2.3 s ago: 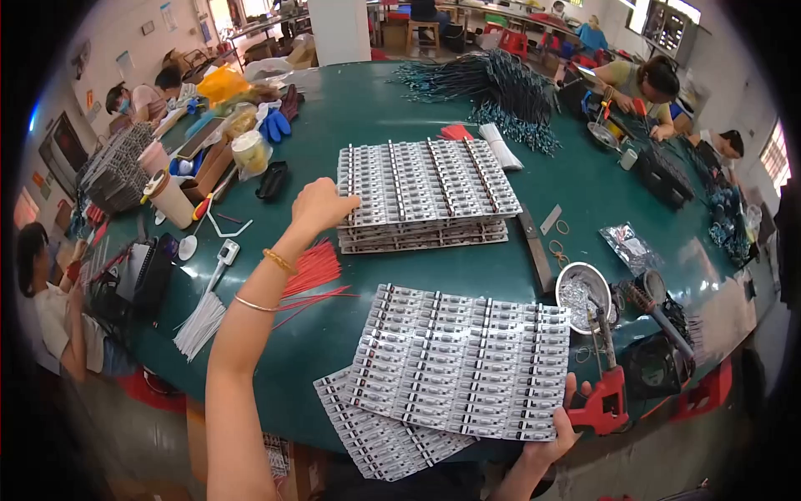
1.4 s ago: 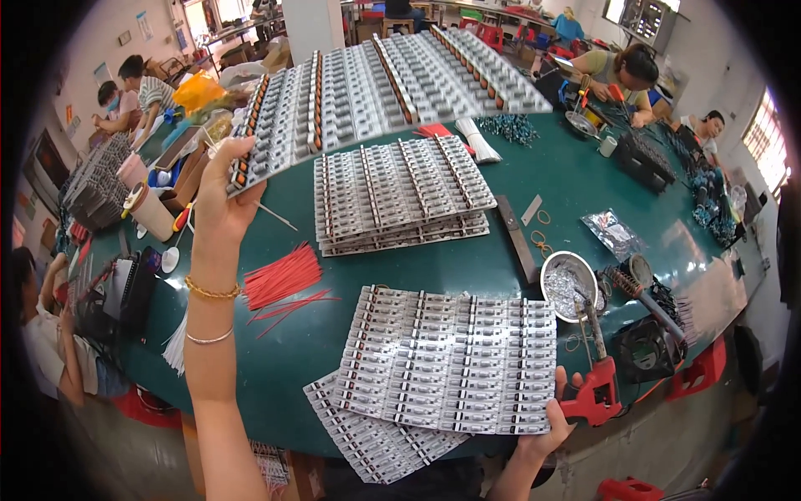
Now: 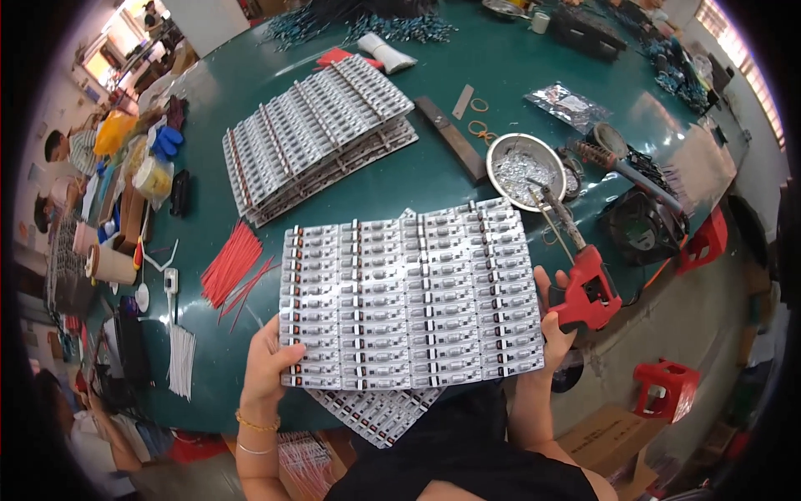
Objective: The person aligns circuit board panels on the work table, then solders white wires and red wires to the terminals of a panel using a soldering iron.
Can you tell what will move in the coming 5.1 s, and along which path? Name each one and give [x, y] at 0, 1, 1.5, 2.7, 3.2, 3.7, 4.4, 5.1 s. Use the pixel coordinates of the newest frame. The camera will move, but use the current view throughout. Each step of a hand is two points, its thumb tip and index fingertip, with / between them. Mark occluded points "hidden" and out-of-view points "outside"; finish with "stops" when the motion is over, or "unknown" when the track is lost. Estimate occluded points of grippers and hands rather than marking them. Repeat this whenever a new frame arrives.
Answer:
white circuit board panel: [413, 298] [422, 296] [420, 297] [435, 361] hidden hidden hidden hidden
white circuit board panel: [313, 129] [310, 126] [266, 131] [369, 266] [415, 304] [418, 305] [423, 307] [426, 309]
white circuit board panel: hidden hidden hidden [313, 127] [313, 127] [313, 127] [311, 129] [278, 150]
few white wires: hidden hidden [172, 201] [228, 286] [260, 304] [290, 319] hidden hidden
left hand: [307, 346]/[309, 312] [251, 174]/[235, 196] [208, 193]/[201, 178] [265, 300]/[271, 269] [312, 334]/[311, 313] [306, 317]/[300, 305] [243, 181]/[227, 182] [160, 243]/[171, 226]

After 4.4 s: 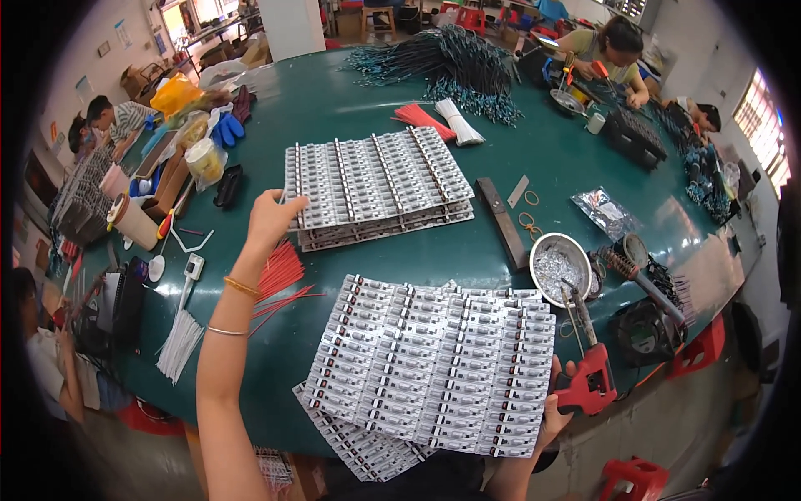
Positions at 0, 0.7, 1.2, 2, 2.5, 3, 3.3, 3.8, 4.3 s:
white circuit board panel: [378, 177] [365, 195] [400, 348] [425, 372] [426, 375] [430, 369] [433, 370] [425, 375] [431, 368]
white circuit board panel: hidden hidden [378, 181] [378, 181] [378, 182] [370, 169] [348, 78] [342, 99] [357, 130]
few white wires: hidden hidden [259, 346] [294, 369] [284, 288] [282, 224] [270, 171] [249, 199] [273, 204]
left hand: [299, 201]/[280, 195] [212, 233]/[223, 219] [291, 372]/[296, 344] [315, 385]/[291, 376] [313, 204]/[292, 212] [306, 172]/[306, 176] [254, 103]/[253, 105] [226, 133]/[217, 144] [266, 134]/[268, 140]
right hand: [552, 395]/[568, 364] [553, 394]/[569, 363] [575, 397]/[574, 363] [554, 403]/[569, 365] [559, 404]/[569, 365] [565, 396]/[574, 361] [559, 399]/[575, 363] [554, 402]/[568, 367] [562, 397]/[572, 363]

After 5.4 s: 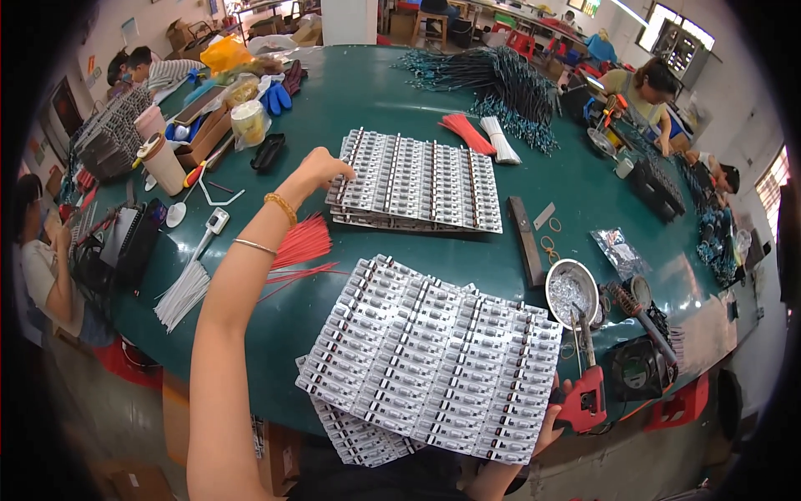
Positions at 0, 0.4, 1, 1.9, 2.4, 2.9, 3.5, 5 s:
red soldering gun: [586, 393] [585, 392] [582, 394] [579, 396] [581, 395] [586, 392] [618, 385] [625, 370]
white circuit board panel: [432, 363] [430, 363] [430, 363] [431, 365] [431, 364] [429, 360] [438, 338] [383, 200]
white circuit board panel: [419, 179] [415, 174] [447, 108] [428, 140] [417, 180] [412, 190] [412, 190] hidden
white circuit board panel: [400, 222] [410, 195] [429, 137] [412, 177] hidden hidden hidden hidden
few white wires: hidden hidden hidden [323, 101] [326, 146] hidden hidden [294, 282]
left hand: [351, 177]/[334, 178] [354, 160]/[353, 166] [386, 83]/[386, 87] [354, 117]/[364, 122] [344, 169]/[336, 180] [348, 294]/[344, 307] [382, 271]/[377, 273] [279, 285]/[279, 286]
right hand: [559, 405]/[568, 381] [558, 404]/[566, 381] [557, 406]/[565, 382] [548, 407]/[559, 384] [550, 405]/[560, 380] [564, 415]/[569, 377] [581, 396]/[595, 365] [597, 400]/[605, 351]

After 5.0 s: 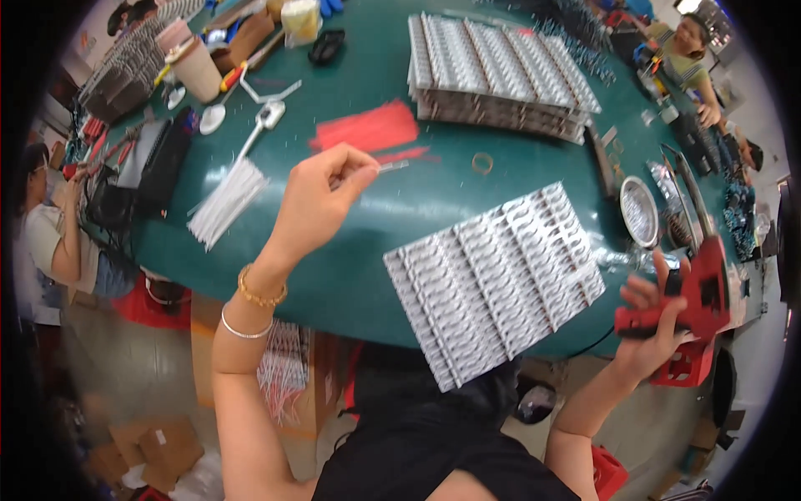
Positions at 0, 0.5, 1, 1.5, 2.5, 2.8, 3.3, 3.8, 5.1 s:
red soldering gun: [701, 278] [523, 366] [521, 363] [518, 357] [534, 376] [521, 405] [511, 411] [516, 413] [549, 386]
few white wires: [386, 167] [353, 274] [363, 276] [364, 276] [388, 292] [397, 291] [399, 291] hidden [387, 286]
left hand: [368, 169]/[365, 172] [357, 271]/[351, 273] [365, 275]/[358, 278] [366, 276]/[359, 277] [382, 299]/[379, 294] [393, 304]/[391, 298] [393, 304]/[393, 298] unknown
right hand: [683, 301]/[681, 261] [493, 413]/[485, 407] [504, 427]/[496, 374] [509, 419]/[498, 381] [509, 390]/[536, 373] [509, 464]/[504, 398] [476, 451]/[480, 429] [487, 454]/[490, 448] [524, 421]/[530, 380]

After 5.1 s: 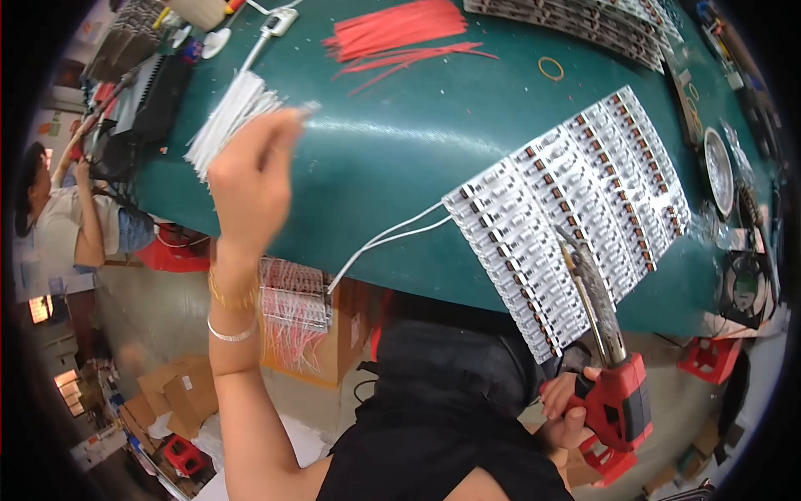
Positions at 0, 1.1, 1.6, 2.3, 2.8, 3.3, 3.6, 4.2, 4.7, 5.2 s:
red soldering gun: [615, 372] [569, 391] [569, 389] [740, 322] [578, 391] [576, 404] [580, 400] [576, 404] [575, 411] [579, 412]
small bunch of white wires: [300, 113] [438, 251] [438, 248] [367, 226] [444, 264] [444, 269] [444, 268] [451, 280] [452, 280] [459, 290]
left hand: [296, 129]/[298, 120] [446, 247]/[434, 242] [446, 243]/[434, 241] [358, 236]/[359, 235] [455, 261]/[443, 260] [454, 260]/[442, 258] [454, 260]/[442, 259] [459, 276]/[451, 275] [461, 272]/[455, 273] [468, 288]/[463, 285]
right hand: [579, 413]/[593, 359] [526, 438]/[531, 423] [527, 427]/[528, 427] [723, 334]/[722, 306] [554, 444]/[541, 375] [536, 449]/[531, 407] [542, 467]/[554, 384] [544, 453]/[538, 427] [522, 463]/[541, 420] [543, 469]/[538, 436]

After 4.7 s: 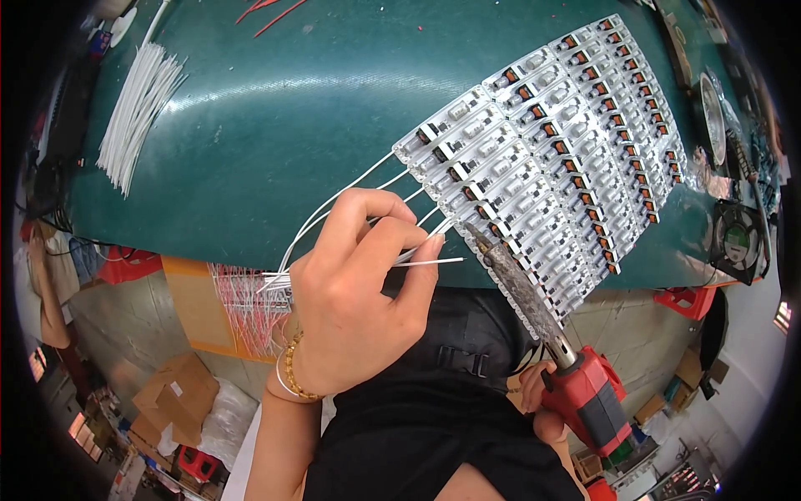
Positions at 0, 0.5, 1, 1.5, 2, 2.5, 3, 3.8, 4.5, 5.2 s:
red soldering gun: [573, 373] [578, 376] [577, 380] [590, 382] [573, 382] [590, 386] [570, 387] [598, 392] [571, 388] [589, 404]
small bunch of white wires: [413, 253] [425, 265] [428, 271] [432, 278] [438, 272] [437, 274] [455, 280] [332, 300] [459, 290] [467, 310]
left hand: [423, 240]/[416, 244] [436, 259]/[429, 259] unknown
right hand: [524, 436]/[537, 386] [548, 443]/[536, 404] [555, 432]/[534, 403] [562, 442]/[544, 406] [532, 430]/[535, 400] [561, 447]/[546, 414] [538, 431]/[536, 406] [571, 458]/[569, 381] [536, 436]/[534, 415] [560, 461]/[549, 423]

